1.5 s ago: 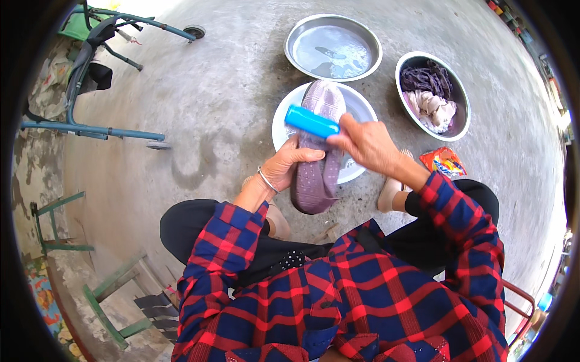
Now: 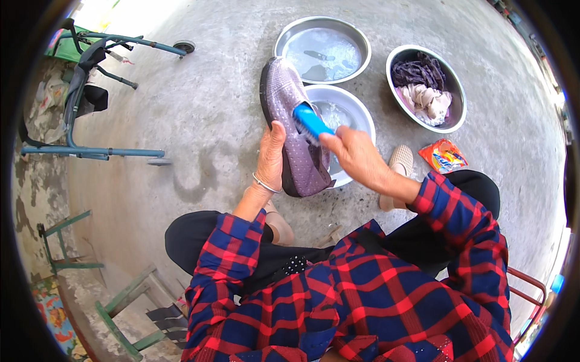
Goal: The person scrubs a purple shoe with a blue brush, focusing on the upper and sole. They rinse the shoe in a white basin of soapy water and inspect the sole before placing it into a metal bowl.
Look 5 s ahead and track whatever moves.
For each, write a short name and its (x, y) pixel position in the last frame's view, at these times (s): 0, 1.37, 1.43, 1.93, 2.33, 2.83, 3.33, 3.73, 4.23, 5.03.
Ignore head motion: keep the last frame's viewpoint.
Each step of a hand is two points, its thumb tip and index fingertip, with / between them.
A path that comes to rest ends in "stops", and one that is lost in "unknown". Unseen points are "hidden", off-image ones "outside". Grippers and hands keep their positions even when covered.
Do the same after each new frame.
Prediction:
purple dotted shoe: (294, 131) (298, 127) (299, 126) (298, 128) (307, 137) (310, 133) (303, 140) (295, 139) (308, 139) (303, 141)
blue scrub brush: (314, 124) (321, 116) (321, 116) (342, 92) (329, 103) (341, 93) (336, 102) (315, 116) (327, 99) (323, 107)
left hand: (277, 122)/(297, 114) (269, 131)/(287, 122) (269, 131)/(287, 122) (268, 129)/(289, 120) (280, 133)/(299, 127) (286, 134)/(301, 127) (278, 135)/(299, 131) (267, 125)/(294, 123) (281, 130)/(302, 127) (269, 126)/(299, 125)
right hand: (322, 135)/(338, 149) (332, 130)/(352, 123) (329, 131)/(349, 131) (354, 103)/(371, 114) (334, 116)/(353, 128) (338, 103)/(354, 114) (335, 115)/(355, 122) (325, 125)/(342, 145) (328, 110)/(343, 122) (322, 126)/(339, 126)

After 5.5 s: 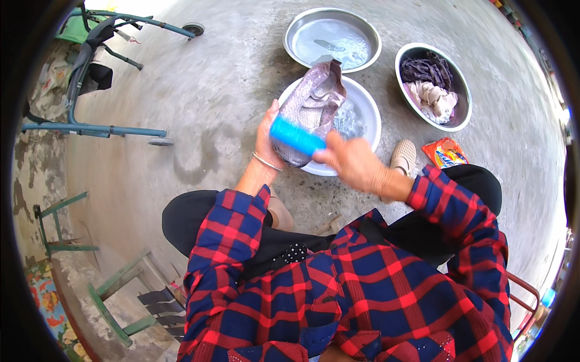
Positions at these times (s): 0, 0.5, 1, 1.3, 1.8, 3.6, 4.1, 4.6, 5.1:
purple dotted shoe: (311, 112) (306, 114) (311, 120) (311, 122) (317, 121) (307, 123) (302, 126) (307, 133) (310, 129)
blue scrub brush: (299, 138) (314, 128) (322, 104) (325, 97) (310, 120) (323, 104) (329, 96) (328, 93) (320, 95)
left hand: (275, 102)/(305, 101) (274, 100)/(301, 99) (279, 104)/(305, 103) (281, 106)/(307, 104) (283, 112)/(310, 109) (279, 114)/(303, 111) (277, 117)/(302, 112) (279, 126)/(303, 113) (300, 132)/(307, 112)
right hand: (317, 147)/(336, 139) (328, 142)/(348, 134) (328, 133)/(348, 125) (329, 125)/(349, 118) (325, 133)/(346, 125) (331, 120)/(348, 127) (336, 111)/(355, 116) (332, 110)/(351, 115) (328, 106)/(348, 113)

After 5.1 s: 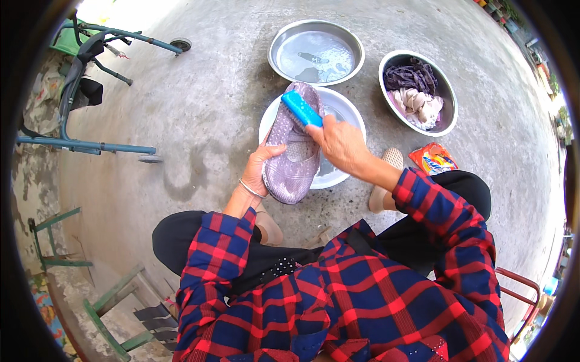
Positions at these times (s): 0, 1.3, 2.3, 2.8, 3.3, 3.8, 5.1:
purple dotted shoe: (294, 145) (293, 146) (296, 139) (275, 129) (280, 138) (288, 141) (328, 128)
blue scrub brush: (303, 110) (315, 107) (327, 87) (295, 142) (303, 133) (308, 109) (387, 85)
left hand: (284, 148)/(291, 127) (284, 150)/(286, 124) (285, 147)/(285, 120) (264, 130)/(281, 124) (271, 140)/(285, 132) (278, 139)/(286, 130) (343, 155)/(329, 129)
right hand: (310, 121)/(331, 126) (319, 122)/(339, 130) (327, 103)/(345, 114) (319, 154)/(336, 144) (315, 148)/(336, 142) (318, 127)/(339, 125) (402, 99)/(413, 122)

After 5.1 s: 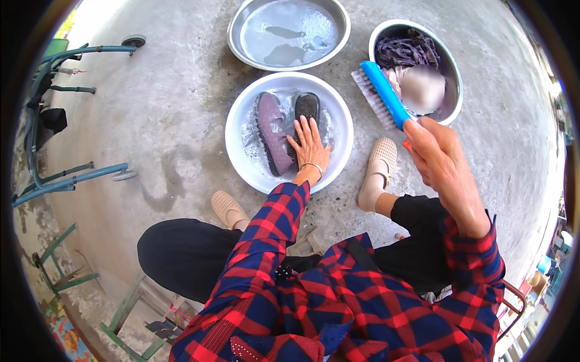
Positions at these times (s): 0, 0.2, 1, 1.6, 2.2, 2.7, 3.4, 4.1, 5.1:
purple dotted shoe: (307, 118) (306, 121) (285, 131) (261, 152) (264, 160) (278, 172) (258, 168) (254, 168) (252, 160)
blue scrub brush: (384, 96) (382, 99) (336, 114) (312, 117) (252, 152) (271, 111) (292, 90) (284, 168) (260, 132)
left hand: (326, 147)/(309, 119) (318, 149)/(306, 124) (288, 140)/(277, 114) (234, 154)/(251, 144) (228, 156)/(257, 140) (248, 163)/(271, 149) (224, 163)/(249, 149) (221, 161)/(247, 145) (220, 164)/(242, 145)
right hand: (406, 125)/(417, 155) (408, 125)/(415, 152) (335, 122)/(337, 137) (312, 133)/(317, 140) (268, 164)/(260, 134) (274, 137)/(283, 128) (299, 113)/(315, 117) (296, 185)/(316, 179) (265, 155)/(292, 152)

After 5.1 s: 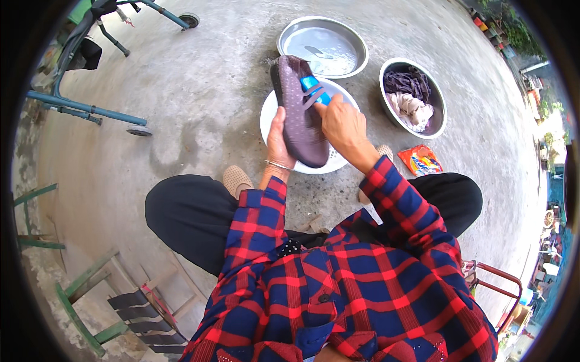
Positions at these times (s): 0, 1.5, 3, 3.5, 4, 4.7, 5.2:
purple dotted shoe: (300, 113) (324, 120) (319, 121) (313, 123) (312, 123) (296, 122) (297, 119)
blue scrub brush: (315, 91) (345, 124) (338, 69) (318, 114) (333, 83) (337, 104) (328, 129)
left hand: (276, 108)/(294, 103) (297, 127)/(312, 117) (297, 125)/(320, 123) (292, 123)/(316, 120) (288, 123)/(317, 121) (291, 116)/(289, 108) (301, 141)/(283, 119)
right hand: (315, 107)/(332, 112) (360, 124)/(357, 108) (356, 84)/(352, 68) (338, 114)/(335, 99) (345, 97)/(345, 85) (344, 112)/(350, 120) (314, 133)/(318, 142)

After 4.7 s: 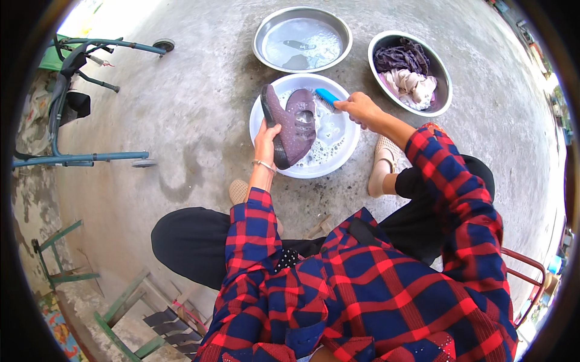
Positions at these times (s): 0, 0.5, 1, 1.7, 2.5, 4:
purple dotted shoe: (285, 129) (292, 120) (286, 126) (288, 114) (284, 125) hidden
purple dotted shoe: (304, 118) (309, 120) (303, 112) (304, 118) (311, 127) (307, 115)
blue scrub brush: (328, 98) (329, 122) (326, 123) (324, 103) (329, 114) (334, 118)
left hand: (277, 125)/(276, 115) (301, 141)/(278, 123) (305, 145)/(284, 127) (304, 136)/(300, 122) (299, 138)/(265, 124) (306, 156)/(302, 153)
right hand: (332, 109)/(341, 115) (313, 131)/(319, 139) (315, 132)/(318, 132) (306, 119)/(312, 108) (319, 129)/(333, 122) (312, 153)/(315, 143)

